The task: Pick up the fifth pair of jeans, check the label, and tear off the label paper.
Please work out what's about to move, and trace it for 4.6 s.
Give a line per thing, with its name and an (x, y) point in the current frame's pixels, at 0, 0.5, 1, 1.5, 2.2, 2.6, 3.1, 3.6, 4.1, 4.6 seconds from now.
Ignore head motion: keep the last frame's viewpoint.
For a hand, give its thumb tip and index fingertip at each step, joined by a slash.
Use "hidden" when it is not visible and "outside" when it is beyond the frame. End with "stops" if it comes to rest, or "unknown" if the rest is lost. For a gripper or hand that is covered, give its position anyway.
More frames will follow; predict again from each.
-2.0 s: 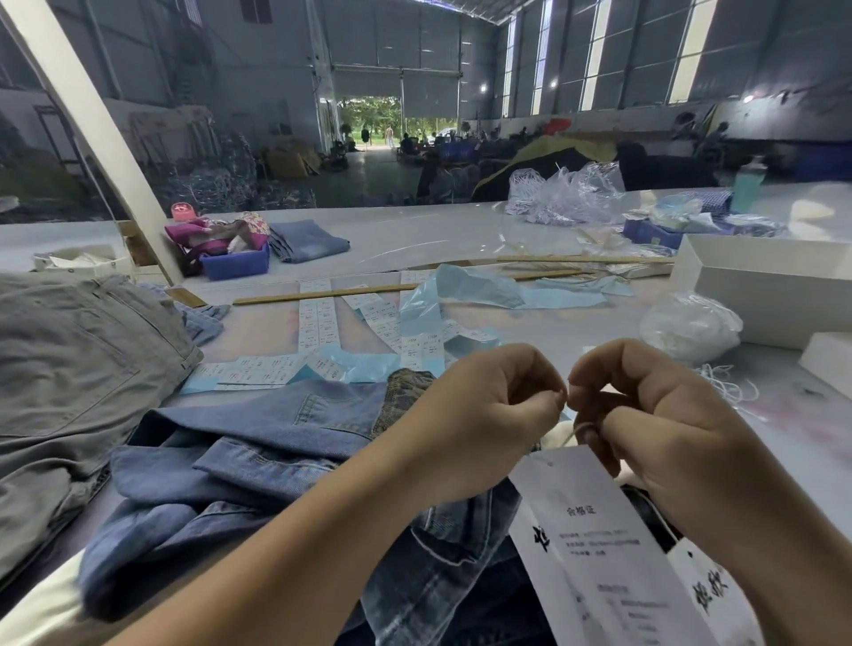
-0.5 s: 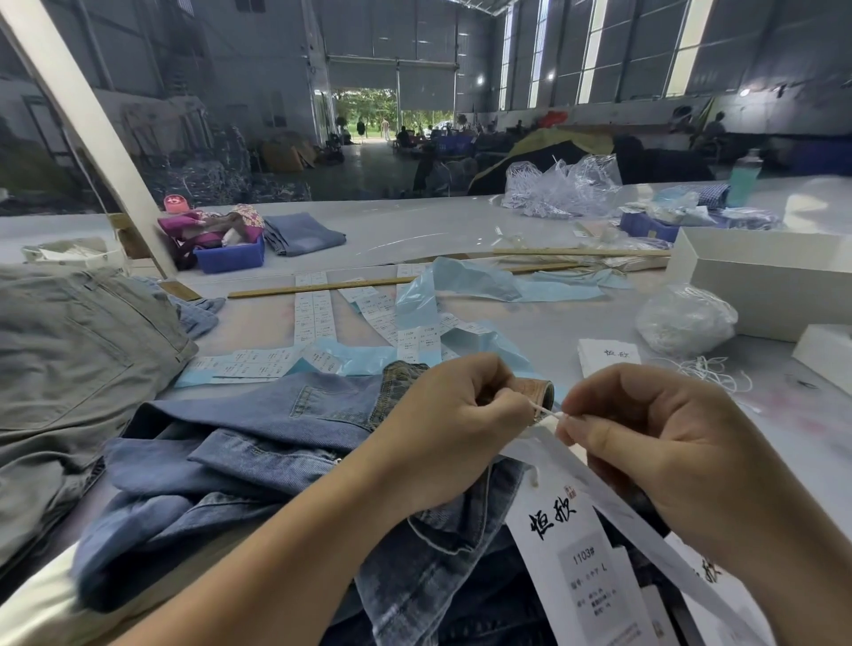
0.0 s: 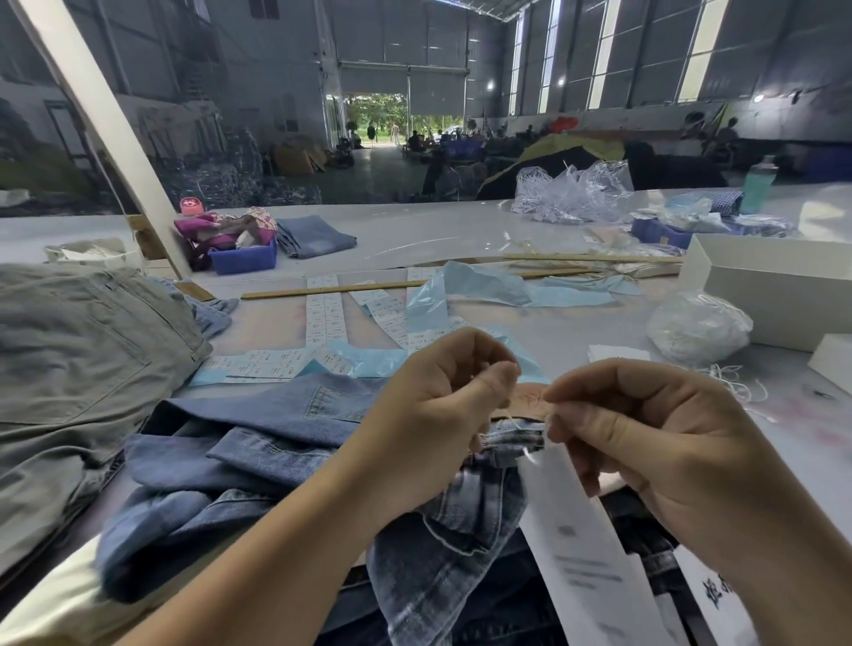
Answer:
blue denim jeans: (313, 459) (313, 459) (313, 459) (313, 459) (313, 459) (313, 459) (313, 459) (357, 474) (365, 455) (321, 430)
white hang tag with string, size L: (579, 553) (588, 550) (589, 560) (580, 559) (601, 568) (589, 563) (573, 554) (552, 580) (558, 598) hidden
left hand: (518, 371)/(526, 387) (556, 399)/(561, 419) (546, 414)/(549, 440) (557, 410)/(566, 429) (557, 427)/(564, 452) (554, 432)/(557, 454) (543, 424)/(524, 420) (310, 497)/(384, 418) (354, 440)/(373, 406) (384, 516)/(388, 413)
right hand: (570, 426)/(542, 409) (584, 413)/(554, 394) (559, 427)/(554, 416) (593, 436)/(558, 407) (578, 442)/(566, 438) (568, 446)/(554, 437) (542, 446)/(547, 440) (481, 473)/(499, 448) (512, 488)/(468, 431) (504, 441)/(383, 430)

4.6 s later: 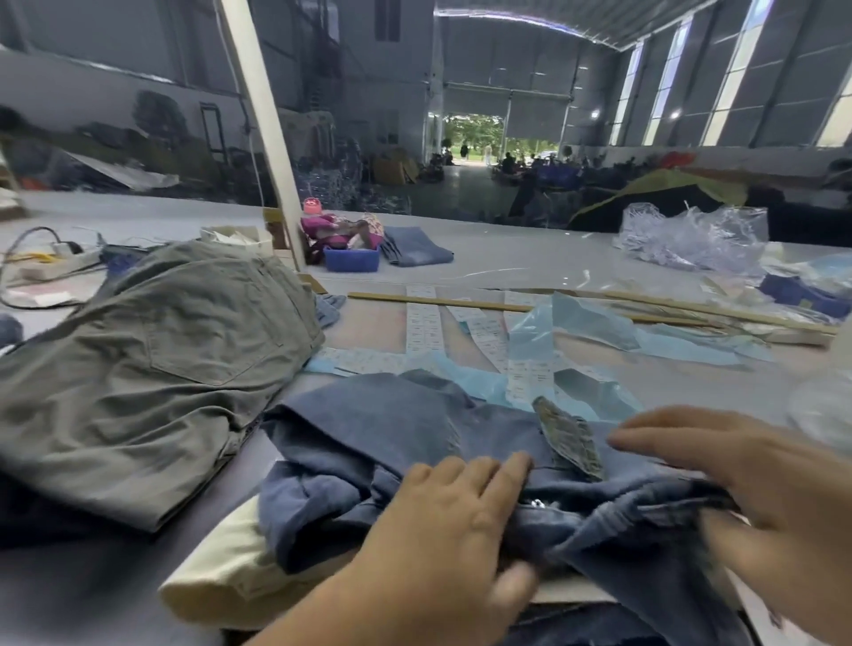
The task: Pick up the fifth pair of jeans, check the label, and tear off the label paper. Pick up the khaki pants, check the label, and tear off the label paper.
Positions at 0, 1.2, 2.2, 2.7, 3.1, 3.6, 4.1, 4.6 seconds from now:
blue denim jeans: (459, 446) (394, 392) stops
khaki pants: (166, 366) (141, 318) (176, 307) (189, 309) (165, 308) (182, 318) (173, 285) (168, 305)
left hand: (533, 553)/(535, 446) (149, 347)/(144, 354) (175, 323)/(167, 327) (195, 361)/(183, 308) (241, 346)/(234, 325) (198, 317)/(201, 339) (215, 331)/(206, 294) (131, 334)/(112, 307)
right hand: (703, 514)/(574, 471) (205, 347)/(231, 312) (256, 339)/(290, 349) (274, 350)/(288, 332) (245, 333)/(234, 316) (246, 358)/(272, 347) (209, 318)/(194, 315) (252, 293)/(287, 301)

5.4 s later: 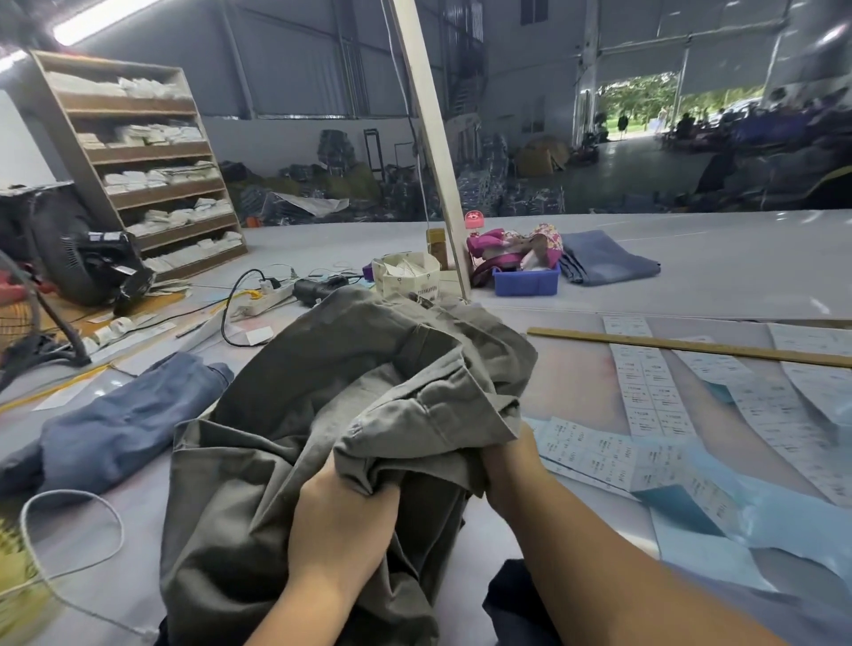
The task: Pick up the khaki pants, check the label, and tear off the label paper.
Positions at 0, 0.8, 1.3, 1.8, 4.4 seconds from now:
blue denim jeans: (752, 613) (752, 613) (752, 613) outside outside
khaki pants: (366, 426) (526, 429) (735, 536) outside hidden
right hand: (471, 417)/(465, 416) (573, 473)/(522, 462) unknown

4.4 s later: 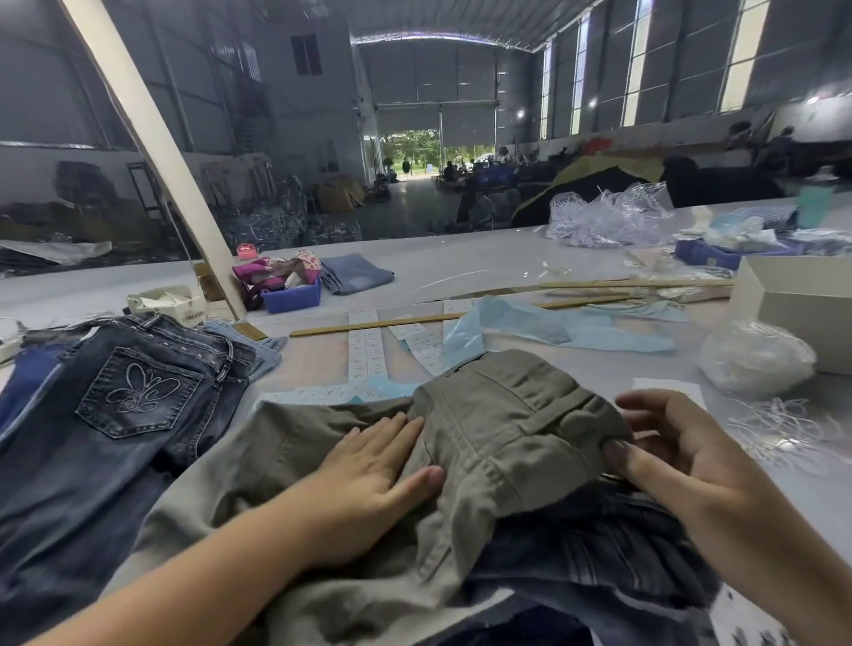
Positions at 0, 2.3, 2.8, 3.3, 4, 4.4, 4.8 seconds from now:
khaki pants: hidden (426, 438) (434, 442) (443, 446) (449, 432) (464, 443) (457, 446)

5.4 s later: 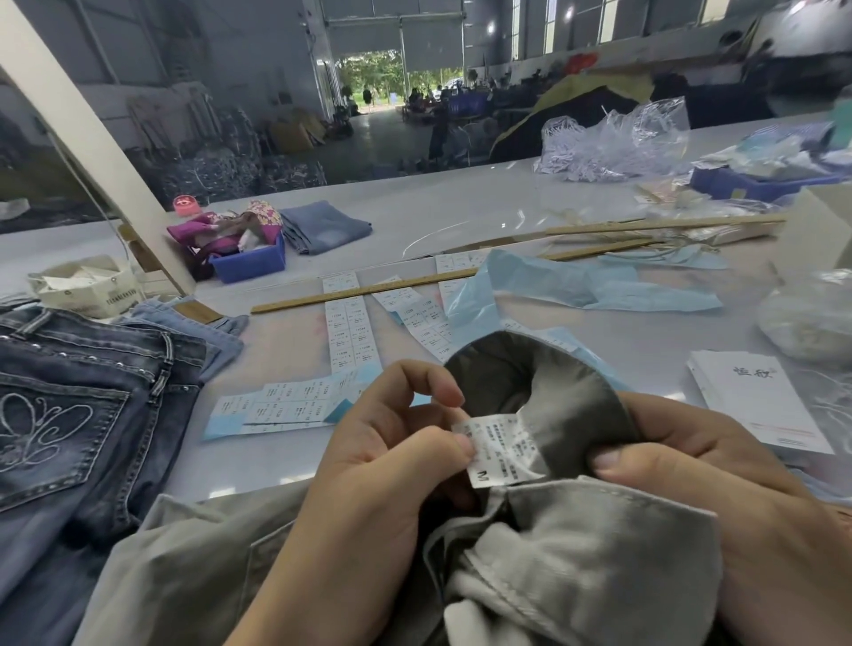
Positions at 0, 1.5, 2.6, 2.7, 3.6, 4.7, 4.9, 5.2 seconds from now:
khaki pants: (513, 533) (316, 467) (316, 467) hidden hidden hidden hidden hidden
blue backing strip with size M stickers: (473, 304) (473, 304) (470, 346) (469, 347) (490, 291) (507, 302) (507, 309) (500, 336)
blue backing strip with white stickers: hidden (590, 324) (520, 323) (529, 325) (545, 336) hidden hidden (544, 335)
white size M sticker: hidden hidden hidden hidden (502, 269) (511, 280) (509, 295) (494, 300)
left hand: (482, 472)/(469, 416) (752, 426)/(685, 406) (458, 381)/(452, 378) (454, 379)/(447, 370) (475, 283)/(474, 278) (515, 303)/(517, 300) (515, 307)/(520, 309) (475, 280)/(483, 290)
right hand: (615, 496)/(535, 473) (652, 407)/(611, 377) (554, 344)/(542, 340) (569, 331)/(558, 322) (565, 341)/(557, 334) (515, 316)/(502, 321) (512, 326)/(503, 334) (518, 354)/(509, 356)

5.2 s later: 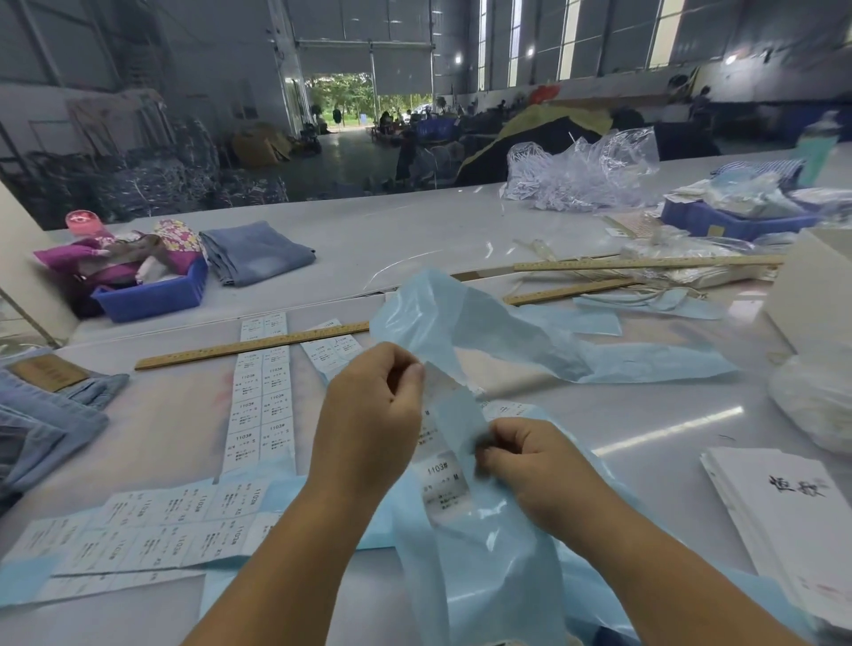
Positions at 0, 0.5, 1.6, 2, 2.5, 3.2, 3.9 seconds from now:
blue backing strip with size M stickers: (453, 440) (495, 445) stops
white size M sticker: (442, 393) (544, 332) outside (840, 514) (848, 564) (838, 563) (838, 551)
white hang tag card: (795, 526) (795, 526) (795, 526) (795, 526) (795, 526) (809, 537) (813, 525)
left hand: (415, 360)/(425, 378) (520, 316)/(507, 319) outside/(801, 497) (819, 493)/(821, 513) (815, 523)/(821, 528) (771, 510)/(766, 497) (767, 510)/(767, 503)
right hand: (480, 461)/(466, 467) (549, 366)/(541, 389) outside outside outside outside outside

